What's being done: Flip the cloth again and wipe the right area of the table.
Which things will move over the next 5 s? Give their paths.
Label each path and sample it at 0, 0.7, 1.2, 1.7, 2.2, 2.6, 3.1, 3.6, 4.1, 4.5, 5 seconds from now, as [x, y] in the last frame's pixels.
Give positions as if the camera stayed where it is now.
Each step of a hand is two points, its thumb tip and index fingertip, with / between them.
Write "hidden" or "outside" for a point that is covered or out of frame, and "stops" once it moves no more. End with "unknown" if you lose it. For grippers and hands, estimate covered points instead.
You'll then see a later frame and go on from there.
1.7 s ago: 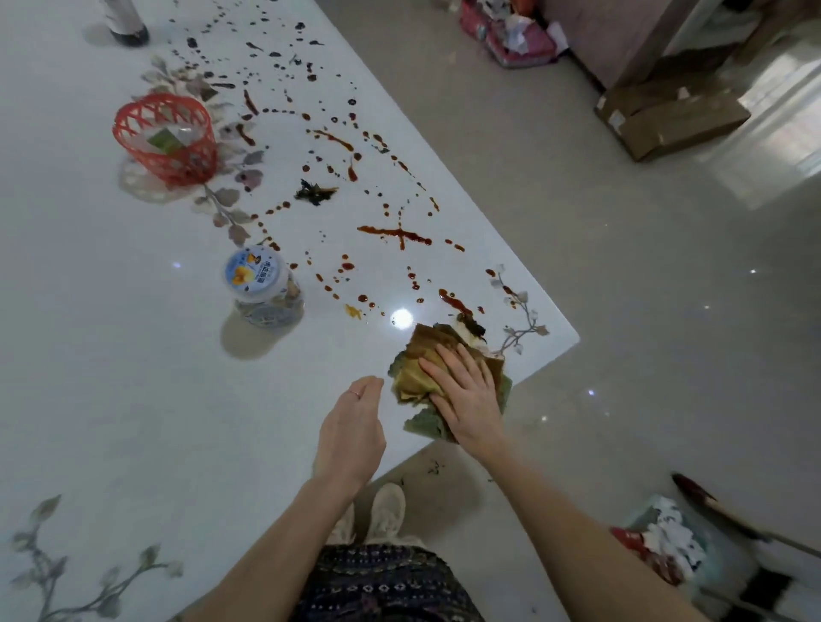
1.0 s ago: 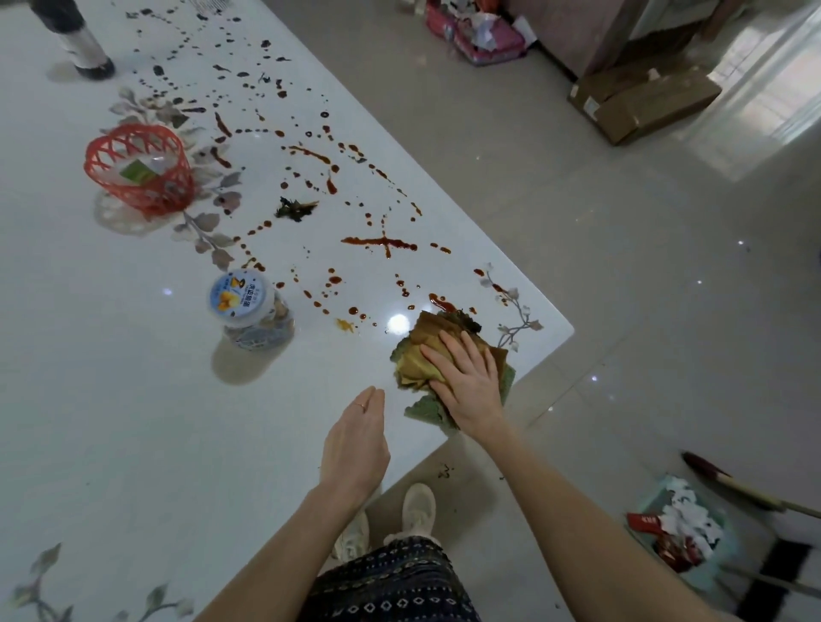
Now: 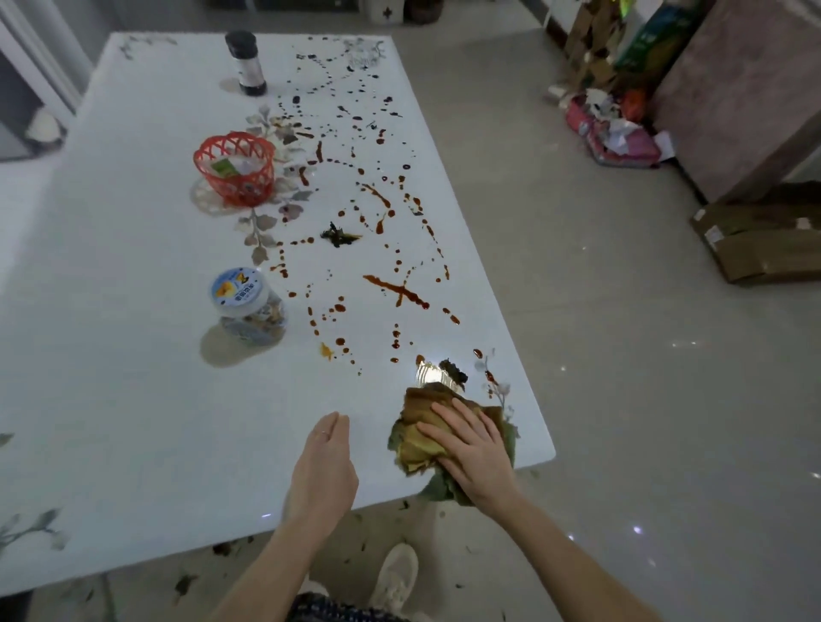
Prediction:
green and brown stained cloth: [450, 439] [488, 442] [496, 422] [492, 402] [486, 392] [487, 372] [490, 374] [457, 346] [456, 352] [463, 344] [474, 357]
dark clump of food scraps: [453, 372] [453, 372] [453, 372] [453, 345] [454, 330] [455, 316] [454, 318] [455, 305] [450, 298] stops
left hand: [335, 446]/[336, 402] [352, 448]/[340, 407] [359, 457]/[339, 418] [364, 458]/[343, 413] [376, 437]/[352, 404] [391, 429]/[356, 399] [395, 427]/[357, 398] [397, 429]/[361, 398] stops
right hand: [436, 448]/[423, 417] [474, 445]/[459, 413] [488, 421]/[471, 393] [481, 395]/[466, 372] [475, 388]/[459, 364] [479, 375]/[456, 353] [481, 374]/[459, 360] [450, 352]/[428, 339] [447, 360]/[422, 351] [447, 360]/[429, 337] [459, 369]/[441, 350]

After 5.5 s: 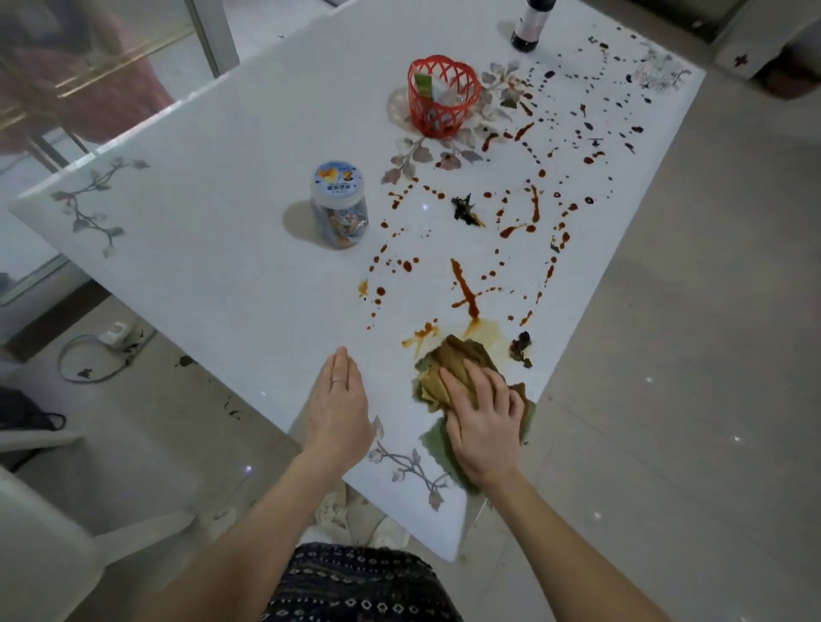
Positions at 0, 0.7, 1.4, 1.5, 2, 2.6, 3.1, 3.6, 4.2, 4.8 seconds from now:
green and brown stained cloth: [471, 404] [462, 353] [442, 327] [450, 317] [442, 350] [472, 342] [500, 355] [458, 349] [379, 334] [390, 318]
dark clump of food scraps: [521, 348] [521, 348] [521, 348] [521, 348] [521, 348] [521, 348] [539, 311] [544, 304] stops
left hand: [359, 400]/[344, 347] [363, 394]/[343, 346] [367, 404]/[341, 356] [367, 405]/[343, 356] [370, 409]/[346, 354] [376, 411]/[350, 359] [380, 408]/[349, 360] [377, 410]/[347, 360] [360, 398]/[328, 357] [351, 401]/[320, 355]
right hand: [449, 408]/[450, 371] [455, 367]/[433, 343] [434, 350]/[412, 326] [439, 336]/[419, 311] [435, 377]/[412, 353] [463, 363]/[440, 335] [491, 375]/[469, 350] [442, 366]/[422, 342] [347, 337]/[330, 303] [353, 330]/[338, 293]

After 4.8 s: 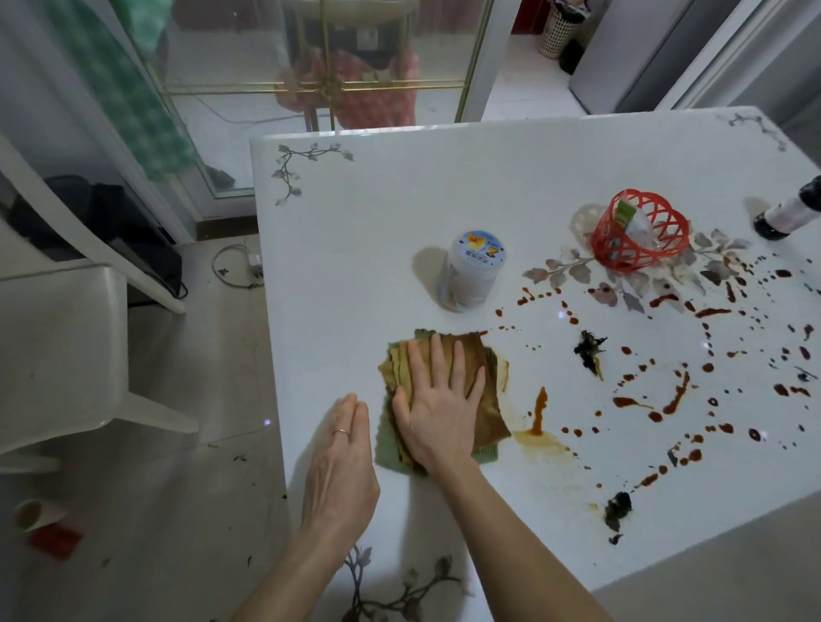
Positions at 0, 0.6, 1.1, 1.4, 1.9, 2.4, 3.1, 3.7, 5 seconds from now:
green and brown stained cloth: [443, 400] [467, 414] [483, 387] [487, 411] [439, 401] [496, 427] [528, 446] [517, 515] [618, 492]
left hand: [349, 450]/[355, 389] [362, 446]/[367, 384] [369, 442]/[376, 382] [368, 439]/[376, 378] [357, 422]/[370, 382] [374, 424]/[369, 437] [380, 447]/[397, 437] [422, 479]/[438, 442] [473, 495]/[475, 436]
right hand: [401, 386]/[413, 344] [433, 394]/[443, 355] [452, 367]/[465, 334] [454, 390]/[464, 357] [409, 375]/[410, 348] [450, 402]/[476, 369] [482, 426]/[494, 387] [466, 495]/[482, 447] [569, 488]/[557, 445]

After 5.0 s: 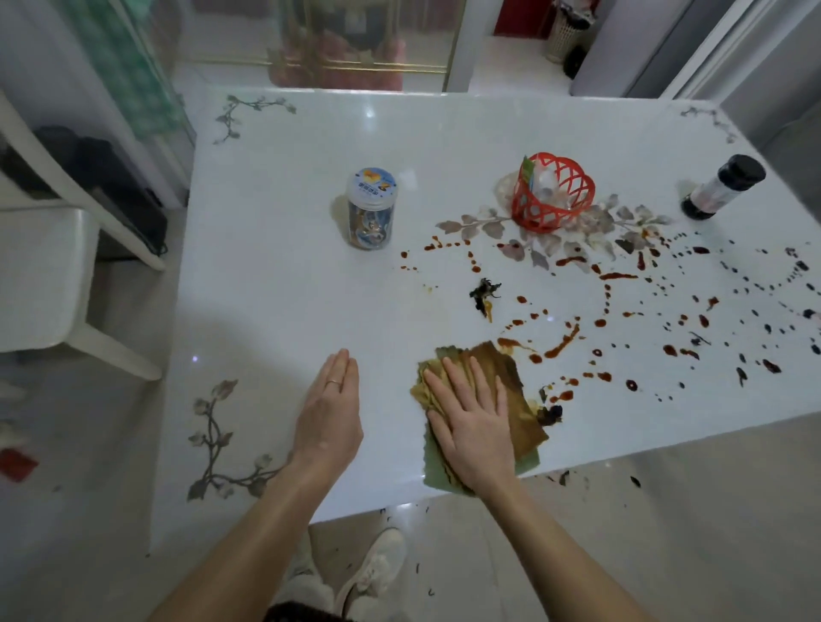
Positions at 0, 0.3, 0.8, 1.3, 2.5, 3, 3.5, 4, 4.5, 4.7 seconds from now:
green and brown stained cloth: [477, 413] [493, 402] [504, 396] [440, 427] [453, 356] [436, 334] [419, 306] [426, 290] [444, 265] [442, 283]
dark clump of food scraps: [484, 296] [484, 296] [484, 296] [484, 296] [487, 289] [506, 276] stops
left hand: [337, 399]/[346, 348] [336, 396]/[347, 342] [339, 394]/[347, 338] [346, 394]/[349, 339] [344, 384]/[353, 334] [339, 378]/[354, 344] [338, 340]/[349, 320] [354, 303]/[367, 278] [361, 285]/[374, 262] [366, 279]/[379, 252]
right hand: [432, 406]/[431, 370] [451, 396]/[444, 362] [461, 388]/[457, 355] [402, 478]/[392, 419] [413, 360]/[411, 325] [400, 337]/[399, 303] [386, 306]/[381, 279] [388, 287]/[388, 257] [411, 251]/[420, 223] [408, 270]/[418, 241]

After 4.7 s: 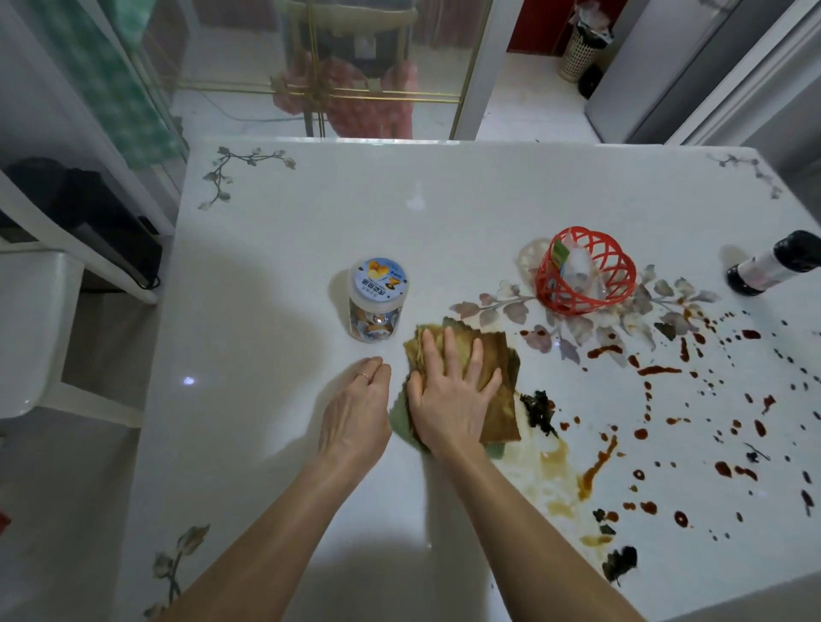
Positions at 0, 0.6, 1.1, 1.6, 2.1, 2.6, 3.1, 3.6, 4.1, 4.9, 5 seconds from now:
green and brown stained cloth: [457, 386] [481, 345] [504, 355] [516, 358] [516, 394] [454, 416] [476, 454] [507, 479] [525, 514] [591, 534] [580, 547]
dark clump of food scraps: [620, 563] [620, 563] [620, 563] [620, 563] [620, 563] [620, 563] [620, 563] [620, 563] [620, 563] [684, 546] [684, 548]
dark clump of food scraps: [539, 412] [539, 412] [539, 412] [539, 412] [567, 482] [560, 489] [560, 489] [581, 494] [597, 501] [643, 482] [643, 482]
left hand: [368, 393]/[385, 355] [389, 392]/[408, 345] [393, 392]/[411, 343] [413, 393]/[410, 347] [424, 413]/[410, 354] [364, 455]/[365, 410] [363, 458]/[368, 411] [379, 481]/[391, 434] [408, 535]/[417, 486] [484, 566]/[477, 500] [496, 564]/[488, 502]
right hand: [418, 370]/[430, 332] [445, 325]/[465, 294] [467, 332]/[494, 305] [482, 334]/[506, 308] [478, 373]/[492, 339] [408, 412]/[409, 372] [430, 449]/[434, 401] [460, 472]/[462, 425] [473, 513]/[472, 459] [536, 546]/[523, 491] [530, 572]/[512, 516]

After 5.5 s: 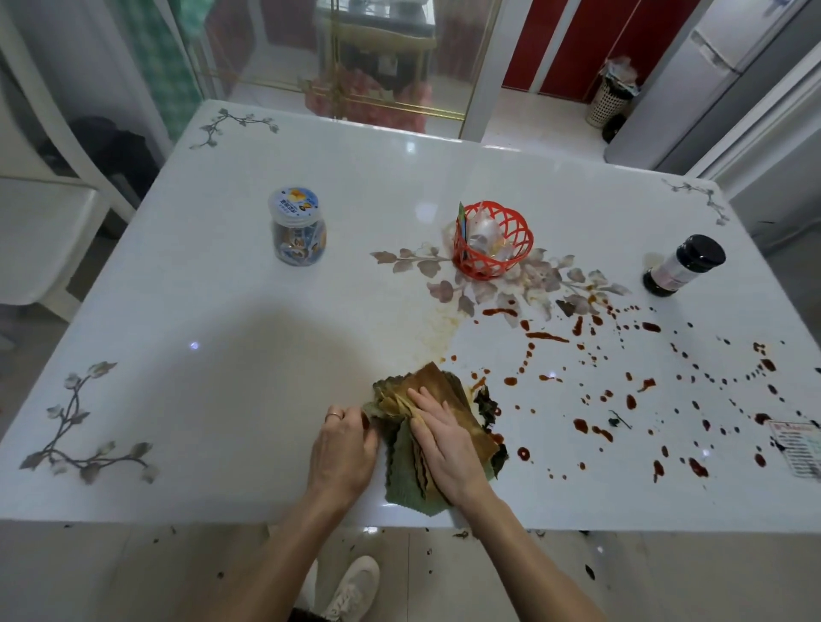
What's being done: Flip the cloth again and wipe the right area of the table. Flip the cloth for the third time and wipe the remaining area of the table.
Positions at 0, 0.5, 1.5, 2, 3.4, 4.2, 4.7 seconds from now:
green and brown stained cloth: [430, 436] [414, 434] [421, 424] [443, 384] [418, 369] [439, 373] [435, 370]
left hand: [374, 417]/[369, 422] [379, 421]/[382, 411] [371, 417]/[378, 402] [396, 404]/[378, 378] [381, 364]/[370, 377] [418, 406]/[440, 349] [386, 388]/[407, 339]
right hand: [411, 413]/[406, 392] [456, 382]/[427, 400] [370, 479]/[389, 403] [474, 377]/[435, 375] [469, 346]/[420, 347] unknown

